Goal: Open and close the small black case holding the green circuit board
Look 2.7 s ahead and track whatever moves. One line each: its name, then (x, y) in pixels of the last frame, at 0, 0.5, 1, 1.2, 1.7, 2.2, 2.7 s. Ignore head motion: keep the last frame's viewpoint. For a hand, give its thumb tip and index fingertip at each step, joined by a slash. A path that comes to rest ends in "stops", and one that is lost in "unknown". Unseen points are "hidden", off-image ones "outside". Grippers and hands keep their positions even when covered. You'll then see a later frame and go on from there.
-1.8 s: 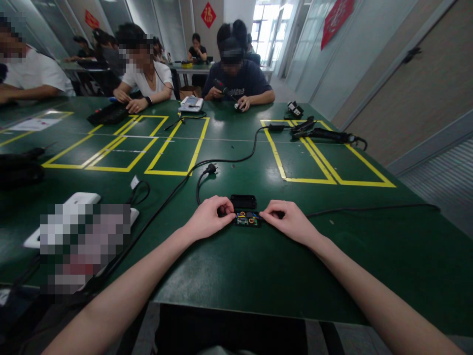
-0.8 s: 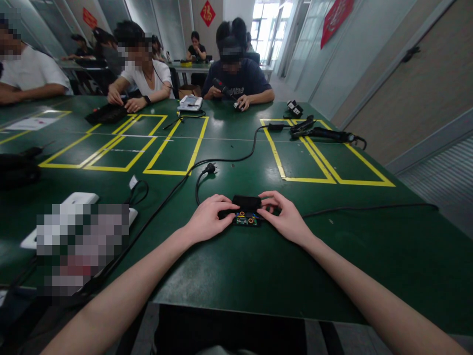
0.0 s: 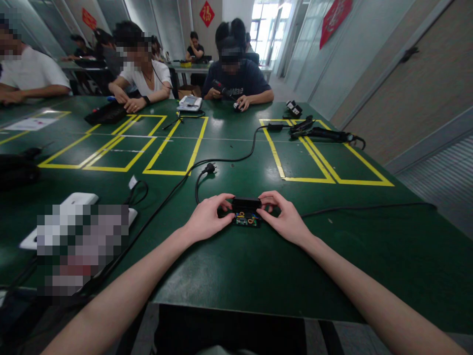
black case lid: (246, 204) (246, 213) (247, 215) stops
left hand: (231, 216)/(236, 199) (231, 219)/(235, 215) (233, 226)/(236, 216) (233, 225)/(238, 216) (243, 229)/(243, 218) (246, 227)/(245, 215) (248, 226)/(249, 213)
right hand: (258, 210)/(259, 201) (257, 221)/(261, 217) (256, 227)/(257, 220) (255, 225)/(254, 220) (252, 227)/(248, 221) (249, 227)/(245, 217) (249, 225)/(246, 215)

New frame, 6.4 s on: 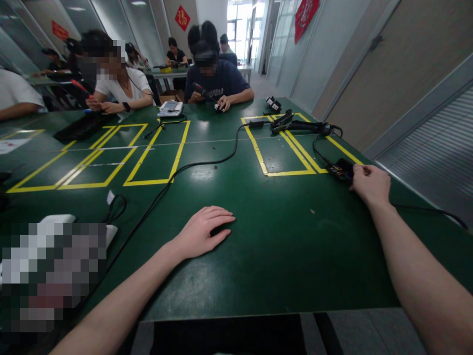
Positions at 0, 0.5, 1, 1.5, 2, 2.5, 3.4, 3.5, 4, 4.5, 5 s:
green circuit board with power cord: (341, 172) (342, 173) (343, 170) (341, 170) (361, 165) (323, 185) (234, 232) (234, 233) (234, 234) (236, 225) (235, 227)
black case lid: (345, 165) (347, 169) (347, 169) (347, 169) (347, 169) hidden hidden hidden (233, 210) (242, 199) (242, 199)
black case base: (340, 177) (338, 175) (338, 175) (338, 175) (338, 175) (308, 199) (229, 260) (229, 260) (230, 261) (231, 246) (233, 247)
left hand: (229, 230)/(236, 222) (229, 230)/(237, 223) (229, 231)/(236, 223) (229, 230)/(236, 225) (229, 231)/(236, 226) (229, 230)/(235, 226) (235, 253)/(233, 222) (235, 253)/(235, 221) (231, 260)/(237, 216) (231, 247)/(229, 219) (236, 240)/(228, 219)
right hand: (355, 168)/(352, 170) (354, 170)/(356, 163) (336, 173)/(341, 169) (336, 176)/(340, 171) (351, 171)/(357, 163) unknown

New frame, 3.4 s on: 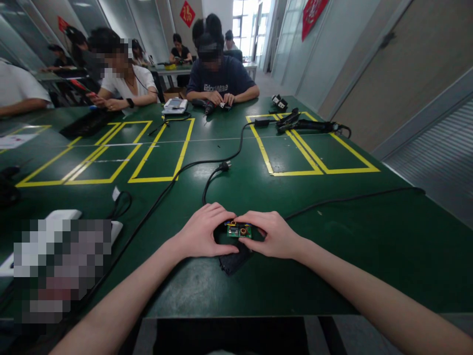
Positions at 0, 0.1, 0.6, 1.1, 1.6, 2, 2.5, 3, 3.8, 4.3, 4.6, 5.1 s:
green circuit board with power cord: (239, 231) (238, 232) (238, 233) (241, 224) (239, 226) (238, 222) (241, 213) (242, 209) (245, 227) (243, 222) (243, 222) (242, 218)
black case lid: hidden hidden (238, 209) (247, 198) stops
black case base: (234, 259) (234, 259) (234, 260) (235, 246) (238, 247) (240, 240) (245, 227) (246, 227) (246, 227) (246, 227) (246, 227) (244, 222)
left hand: (240, 252)/(238, 221) (239, 252)/(239, 220) (235, 259)/(242, 215) (235, 246)/(233, 218) (240, 240)/(232, 218) (230, 220)/(230, 216) (224, 217)/(230, 213) (223, 209)/(227, 207) (225, 226)/(228, 225) (224, 223)/(227, 223) stops
right hand: (241, 239)/(232, 226) (242, 241)/(232, 228) (239, 238)/(232, 227) (241, 228)/(239, 224) (241, 236)/(237, 224) (247, 229)/(239, 217) (250, 218)/(243, 208) (262, 200)/(268, 209) (261, 210)/(280, 222) (260, 215)/(274, 226) (260, 217)/(268, 226) (259, 211)/(260, 219)

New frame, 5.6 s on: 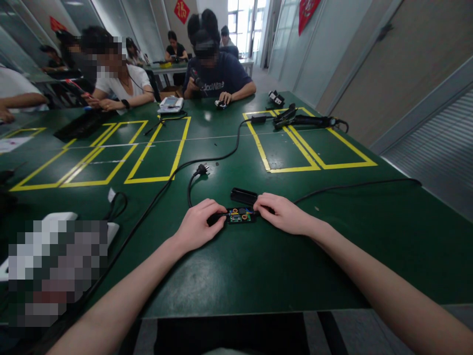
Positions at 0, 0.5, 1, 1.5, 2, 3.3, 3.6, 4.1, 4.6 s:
left hand: (222, 217)/(226, 217) (224, 217)/(227, 218) (222, 218)/(227, 217) (219, 221)/(223, 217) (221, 219)/(226, 214) (230, 211)/(229, 197) (230, 211)/(230, 196) (230, 211)/(229, 196) (229, 211)/(230, 201)
right hand: (258, 208)/(257, 215) (255, 208)/(258, 216) (255, 210)/(257, 219) (253, 212)/(257, 222) (255, 211)/(259, 221) (251, 201)/(245, 196) (251, 200)/(244, 193) (250, 200)/(244, 193) (249, 202)/(244, 200)

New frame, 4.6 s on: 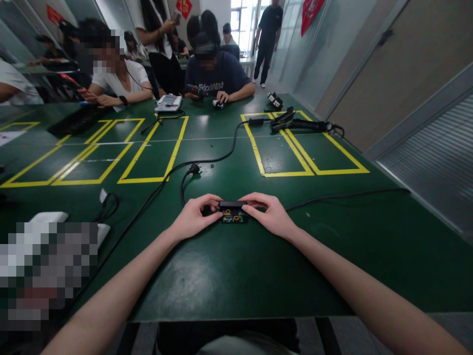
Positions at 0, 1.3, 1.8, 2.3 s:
black case lid: (234, 205) (235, 213) stops
left hand: (222, 215)/(223, 204) (228, 220)/(231, 211) (231, 222)/(231, 214) (234, 224)/(231, 214)
right hand: (242, 207)/(238, 204) (240, 220)/(234, 211) (237, 224)/(233, 212) (237, 223)/(234, 214)

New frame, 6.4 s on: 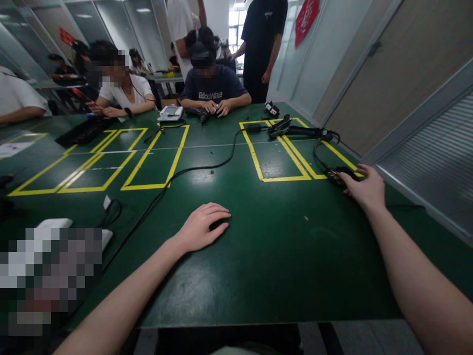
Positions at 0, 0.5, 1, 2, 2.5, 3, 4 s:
green circuit board with power cord: (340, 177) (338, 175) (337, 175) (356, 169) (331, 174) (308, 178) (244, 233)
black case base: (337, 180) (337, 180) (337, 180) (337, 180) (337, 180) (299, 185) (246, 255)
left hand: (227, 224)/(232, 220) (227, 225)/(231, 221) (227, 225)/(232, 222) (227, 225)/(232, 223) (227, 225)/(231, 223) (227, 225)/(231, 223) (240, 245)/(240, 229)
right hand: (338, 176)/(353, 167) (333, 177)/(339, 173) (331, 179)/(338, 175) (348, 170)/(352, 167) unknown

